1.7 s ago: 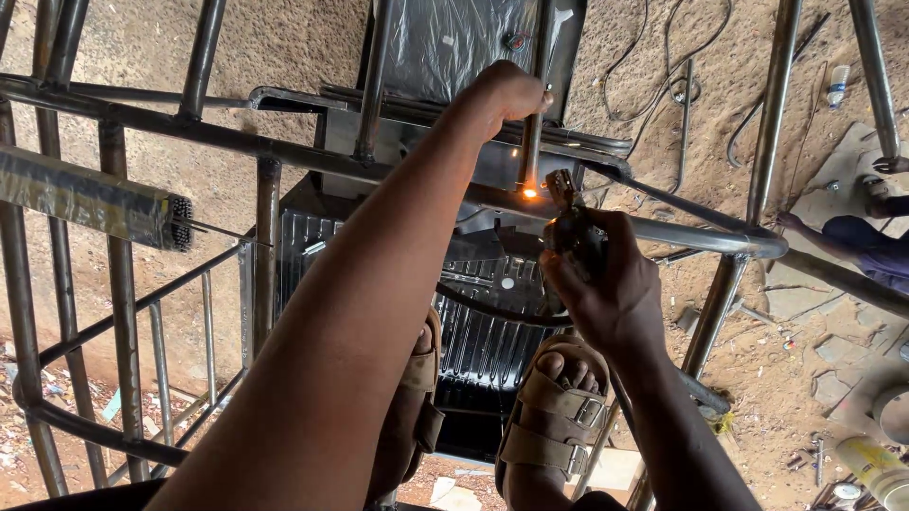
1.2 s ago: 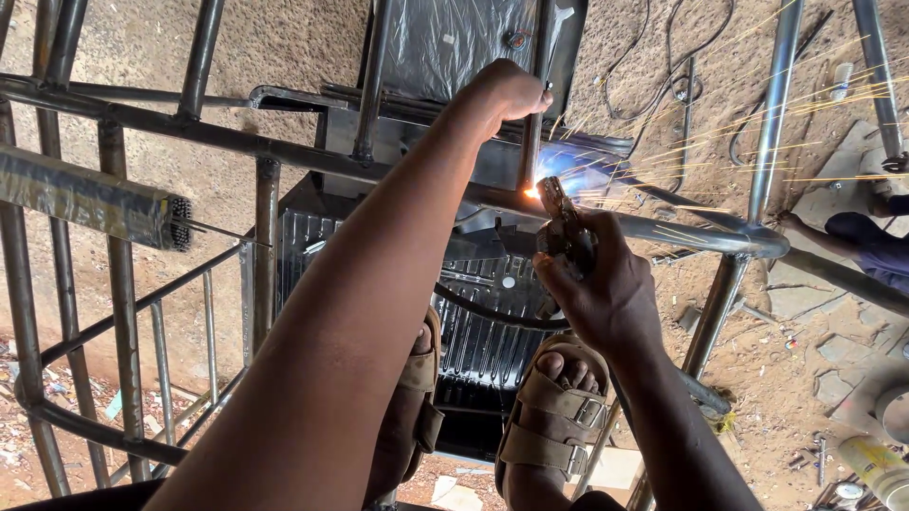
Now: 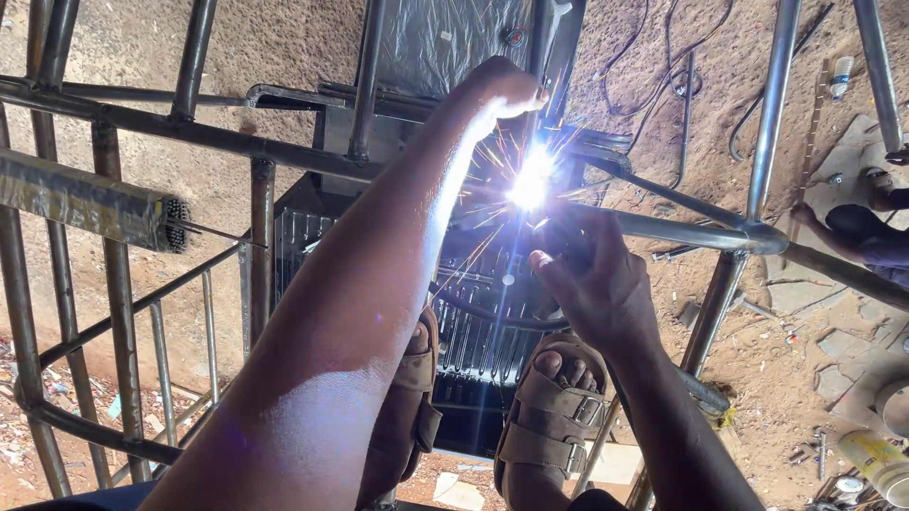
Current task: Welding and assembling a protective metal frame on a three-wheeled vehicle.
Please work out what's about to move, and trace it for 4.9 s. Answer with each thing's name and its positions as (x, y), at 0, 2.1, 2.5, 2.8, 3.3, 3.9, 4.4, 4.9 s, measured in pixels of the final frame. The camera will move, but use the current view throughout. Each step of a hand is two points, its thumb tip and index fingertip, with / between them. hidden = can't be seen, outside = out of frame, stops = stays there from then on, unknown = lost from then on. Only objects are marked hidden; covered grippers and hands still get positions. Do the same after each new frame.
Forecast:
black electrode holder: (565, 234) hidden (576, 280) (554, 324) (533, 341) (514, 338) (510, 330) (518, 334)
thin welding electrode: hidden hidden hidden (339, 295) (322, 359) (305, 358) (285, 339) (392, 302)
long curved dark rebar rod: hidden (419, 468) (388, 429) (340, 466) stops
left hand: (548, 96)/(529, 96) (445, 375)/(463, 336) (451, 312)/(470, 312) (348, 299)/(356, 295) (391, 336)/(394, 311) (389, 334)/(385, 305) (374, 324)/(384, 293) (348, 304)/(349, 290)
right hand: (539, 258)/(569, 217) (727, 388)/(796, 257) (563, 318)/(611, 250) (541, 372)/(570, 293) (517, 384)/(543, 330) (496, 390)/(526, 335) (498, 385)/(529, 329) (492, 398)/(517, 308)

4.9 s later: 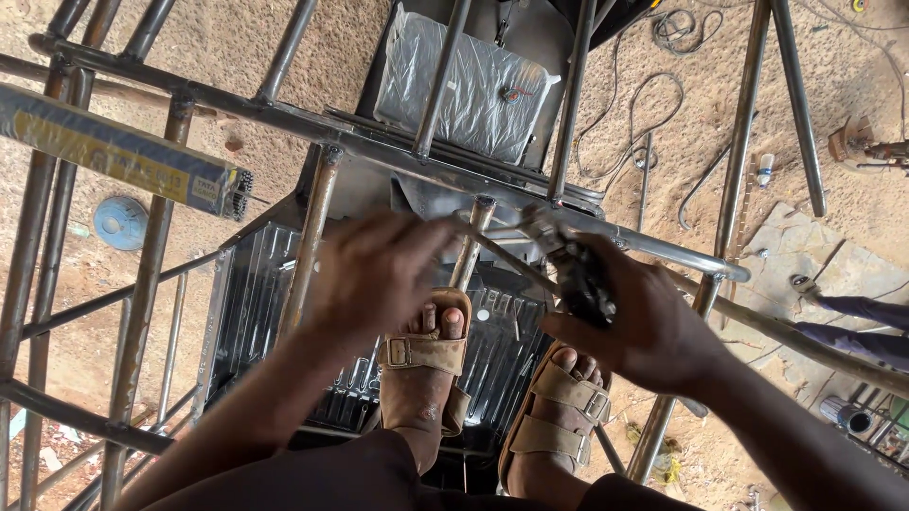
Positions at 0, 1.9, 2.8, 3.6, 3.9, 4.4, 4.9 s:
black electrode holder: (575, 273) (780, 488) (727, 478) (729, 478) (732, 478) (729, 463) (734, 458)
thin welding electrode: (469, 241) (669, 347) (605, 321) (604, 318) (610, 320) (606, 314) (608, 310)
long curved dark rebar rod: (523, 267) (661, 369) (652, 363) (646, 358) stops
left hand: (443, 231)/(445, 220) (511, 338)/(510, 321) (503, 334)/(510, 311) (501, 330)/(507, 309) stops
right hand: (554, 319)/(570, 257) (818, 487)/(842, 448) (702, 475)/(732, 448) (702, 466)/(734, 444) stops

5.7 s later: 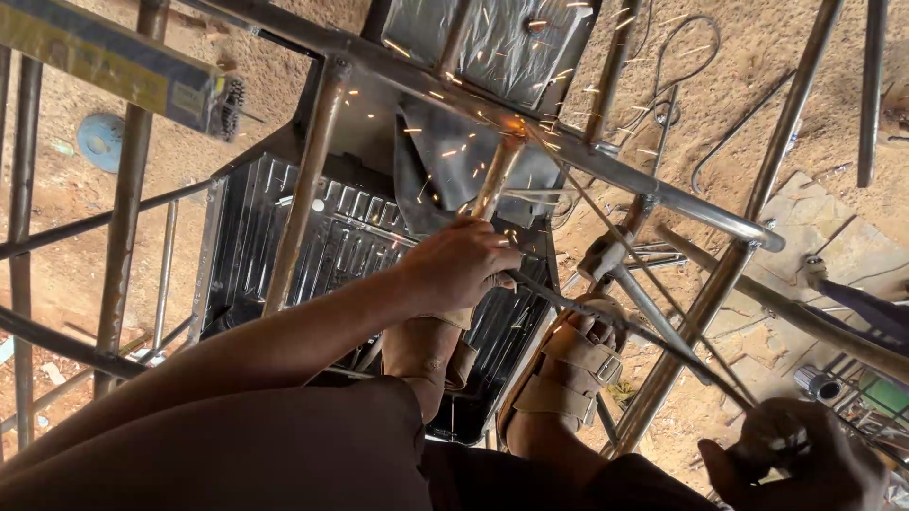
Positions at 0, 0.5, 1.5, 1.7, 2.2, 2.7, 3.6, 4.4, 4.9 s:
black electrode holder: (774, 440) (755, 442) (754, 438) (757, 439) (752, 439) (752, 438) (746, 436) (744, 442) (790, 487)
thin welding electrode: (646, 277) (630, 281) (630, 283) (631, 285) (631, 286) (630, 283) (625, 281) (631, 291) hidden
right hand: (707, 438)/(752, 415) (698, 443)/(739, 414) (695, 443)/(738, 415) (696, 446)/(745, 422) (699, 444)/(745, 419) (692, 443)/(743, 417) (690, 446)/(740, 411) (687, 448)/(741, 415) (746, 472)/(762, 475)

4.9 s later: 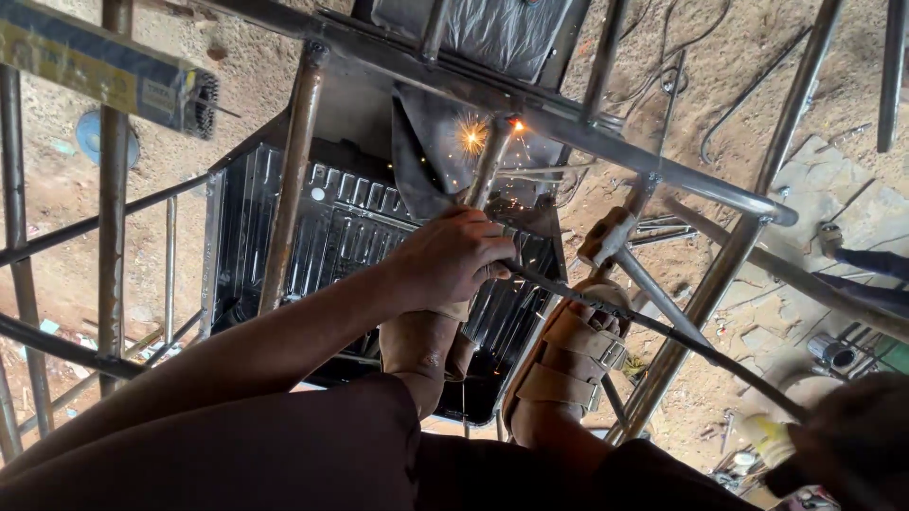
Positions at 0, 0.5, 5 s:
long curved dark rebar rod: (660, 329) (694, 420) hidden
hammer with steel pipe handle: (649, 288) (649, 288) outside
left hand: (502, 284)/(502, 266) (535, 377)/(526, 337) (738, 89)/(720, 104)

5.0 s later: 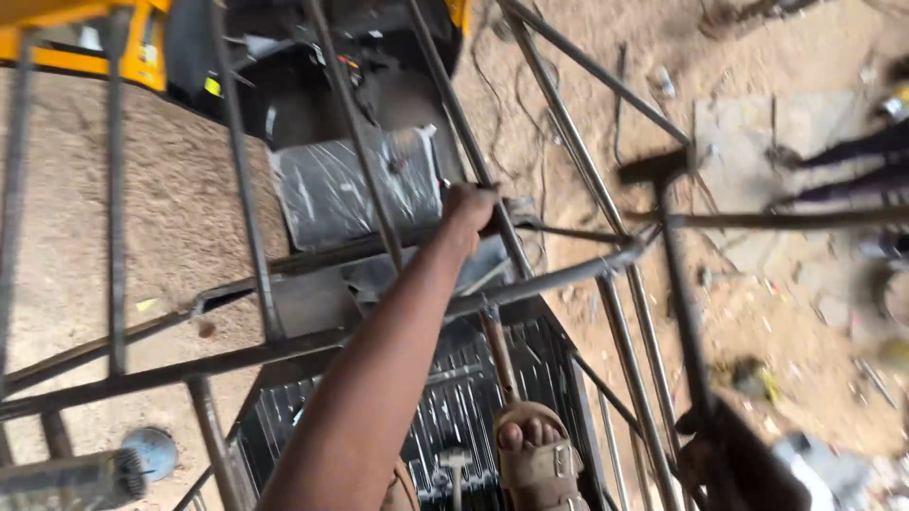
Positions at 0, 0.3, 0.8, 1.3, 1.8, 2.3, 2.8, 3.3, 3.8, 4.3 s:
hammer with steel pipe handle: (682, 298) (819, 326) (814, 358) (675, 310) (648, 310) (635, 330) (641, 324) (648, 324) (633, 378) (580, 339)
left hand: (504, 183)/(504, 196) (514, 180)/(508, 196) (511, 180)/(508, 192) (507, 183)/(502, 195) (502, 180)/(503, 193) (504, 208)/(478, 211) (513, 212)/(505, 224) (514, 210)/(497, 226) (503, 188)/(486, 197) (506, 177)/(494, 192)
right hand: (701, 446)/(698, 425) (745, 386)/(758, 351) (800, 354)/(792, 335) (638, 253)/(626, 268) (609, 264)/(599, 282) (617, 302)/(614, 318) (625, 301)/(622, 323) (637, 301)/(625, 310) (594, 382)/(604, 378) (534, 370)/(533, 338)

